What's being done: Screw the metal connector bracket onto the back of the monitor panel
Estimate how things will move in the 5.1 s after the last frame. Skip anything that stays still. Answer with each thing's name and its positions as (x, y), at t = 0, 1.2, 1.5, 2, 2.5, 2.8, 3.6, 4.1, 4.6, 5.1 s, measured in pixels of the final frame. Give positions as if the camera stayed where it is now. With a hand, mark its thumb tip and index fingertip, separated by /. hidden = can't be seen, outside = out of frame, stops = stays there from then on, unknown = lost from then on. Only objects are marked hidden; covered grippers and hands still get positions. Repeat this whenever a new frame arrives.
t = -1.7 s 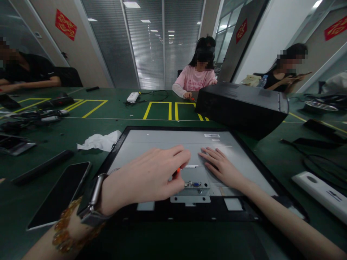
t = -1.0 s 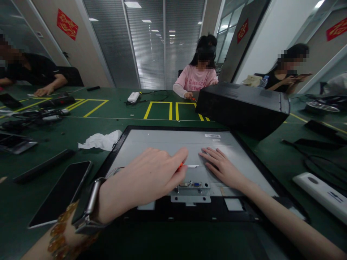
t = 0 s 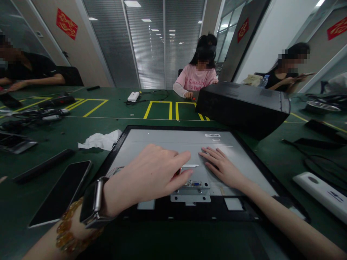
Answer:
orange-handled screwdriver: hidden hidden hidden hidden (182, 169) (178, 174) (180, 175) (176, 176) (178, 179) (180, 183)
left hand: (187, 170)/(178, 171) (186, 176)/(184, 178) (190, 172)/(184, 175) (182, 175)/(183, 176) (185, 167)/(182, 167) (190, 174)/(179, 174) (189, 169)/(179, 168) (180, 172)/(176, 176) (186, 169)/(182, 171) (196, 180)/(180, 179)

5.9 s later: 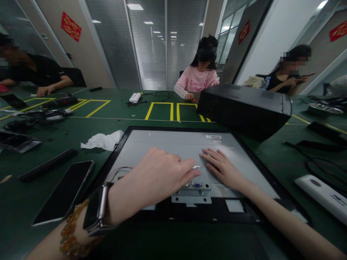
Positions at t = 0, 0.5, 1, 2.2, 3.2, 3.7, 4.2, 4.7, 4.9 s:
left hand: (195, 172)/(181, 175) (196, 180)/(187, 173) (185, 179)/(185, 179) (189, 179)/(183, 179) (190, 176)/(185, 175) (184, 175)/(185, 173) (184, 177)/(183, 177) (188, 171)/(187, 170) (191, 176)/(183, 175)

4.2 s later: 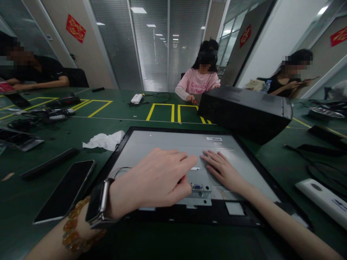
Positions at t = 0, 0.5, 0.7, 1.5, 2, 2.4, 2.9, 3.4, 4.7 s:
left hand: (185, 177)/(184, 177) (190, 172)/(188, 170) (192, 176)/(184, 175) (192, 175)/(185, 173) (189, 174)/(183, 170) (192, 175)/(184, 171) (185, 182)/(184, 179) (184, 179)/(184, 181) (183, 178)/(181, 181)

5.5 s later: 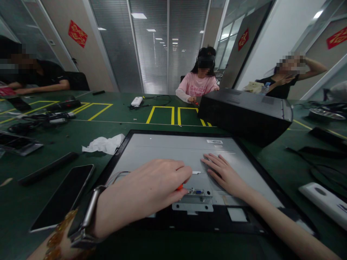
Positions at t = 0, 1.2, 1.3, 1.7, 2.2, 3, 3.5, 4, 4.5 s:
orange-handled screwdriver: (179, 188) (180, 177) (181, 179) (178, 188) (185, 186) (184, 188) (183, 189) (183, 187) (183, 185)
left hand: (183, 191)/(181, 190) (177, 190)/(185, 198) (175, 193)/(187, 200) (192, 175)/(178, 175) (185, 187)/(185, 186) (182, 180)/(184, 181) (201, 196)/(178, 192) (190, 180)/(187, 183) (186, 184)/(184, 184)

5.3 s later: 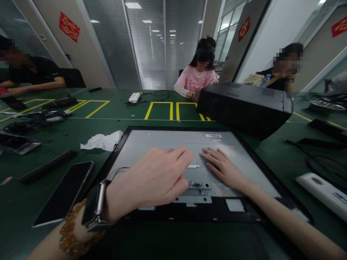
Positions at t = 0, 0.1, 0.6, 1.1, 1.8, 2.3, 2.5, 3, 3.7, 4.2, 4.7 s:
left hand: (183, 171)/(182, 172) (183, 169)/(183, 169) (185, 176)/(180, 174) (184, 169)/(185, 167) (183, 173)/(182, 173) (195, 179)/(177, 177) (185, 176)/(182, 178) (192, 184)/(183, 180) (192, 183)/(184, 180) (184, 181)/(185, 181) (196, 179)/(186, 174)

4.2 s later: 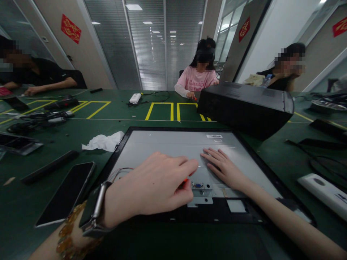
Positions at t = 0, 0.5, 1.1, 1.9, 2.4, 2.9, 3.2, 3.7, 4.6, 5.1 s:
left hand: (186, 181)/(187, 181) (198, 179)/(188, 174) (185, 180)/(187, 180) (185, 179)/(186, 181) (186, 170)/(182, 171) (184, 179)/(186, 179) (184, 175)/(184, 175) (181, 182)/(184, 181) (182, 187)/(184, 186) (185, 178)/(186, 175)

